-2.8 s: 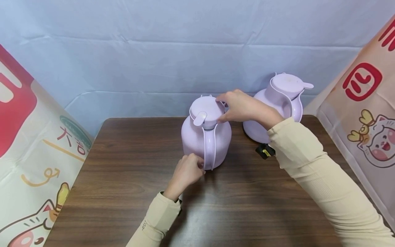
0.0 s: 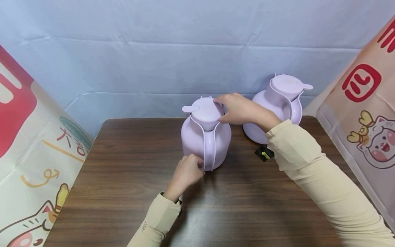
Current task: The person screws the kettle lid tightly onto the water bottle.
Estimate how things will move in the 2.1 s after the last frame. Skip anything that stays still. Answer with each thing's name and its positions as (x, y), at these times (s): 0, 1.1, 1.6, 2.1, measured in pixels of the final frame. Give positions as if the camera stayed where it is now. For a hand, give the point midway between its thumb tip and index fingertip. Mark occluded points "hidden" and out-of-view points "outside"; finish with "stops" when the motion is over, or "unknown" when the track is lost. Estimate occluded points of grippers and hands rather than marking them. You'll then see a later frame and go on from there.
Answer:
right hand: (222, 109) (223, 109) (224, 109) (227, 115)

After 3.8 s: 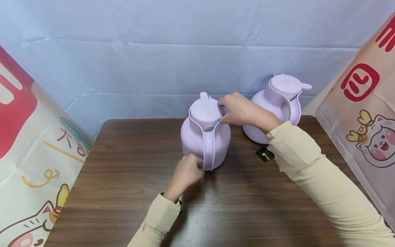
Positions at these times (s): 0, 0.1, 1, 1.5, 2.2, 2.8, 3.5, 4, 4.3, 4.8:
right hand: (227, 115) (228, 115) (224, 112) (227, 116) (224, 110) (225, 113) (228, 115) (229, 115) (229, 114) (234, 104)

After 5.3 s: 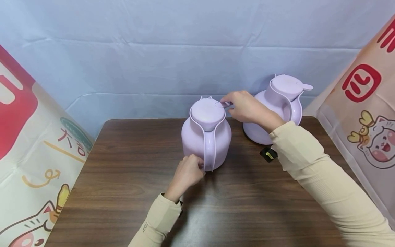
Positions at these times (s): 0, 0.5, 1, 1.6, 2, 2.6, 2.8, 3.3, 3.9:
right hand: (230, 106) (235, 111) (231, 113) (231, 113) (232, 113) (233, 115) (232, 113) (233, 113) (230, 115)

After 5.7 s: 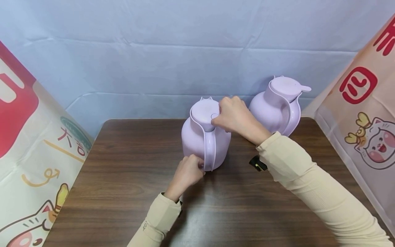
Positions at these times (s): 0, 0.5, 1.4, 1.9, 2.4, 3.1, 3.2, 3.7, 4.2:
left hand: (204, 172) (209, 172) (209, 168) (205, 167) (201, 166) (188, 178) (188, 178) (186, 183) (186, 183)
right hand: (224, 121) (225, 120) (225, 121) (228, 137) (221, 165) (209, 168) (210, 168) (210, 168) (217, 166)

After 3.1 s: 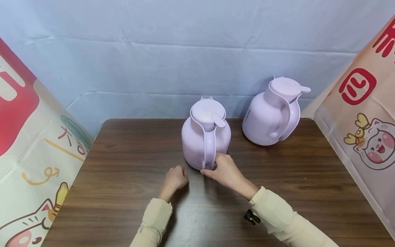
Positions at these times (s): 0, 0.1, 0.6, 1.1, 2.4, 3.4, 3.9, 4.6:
lilac kettle lid with thumb lever: (208, 110) (208, 110) (208, 110) (209, 110) (216, 103) (228, 91) (232, 88) (233, 86)
lilac thermos kettle: (206, 140) (206, 140) (206, 140) (207, 139) (212, 132) (223, 120) (226, 117) (227, 116)
right hand: (209, 168) (210, 168) (210, 167) (217, 166) (225, 156) (234, 143) (237, 139) (239, 136)

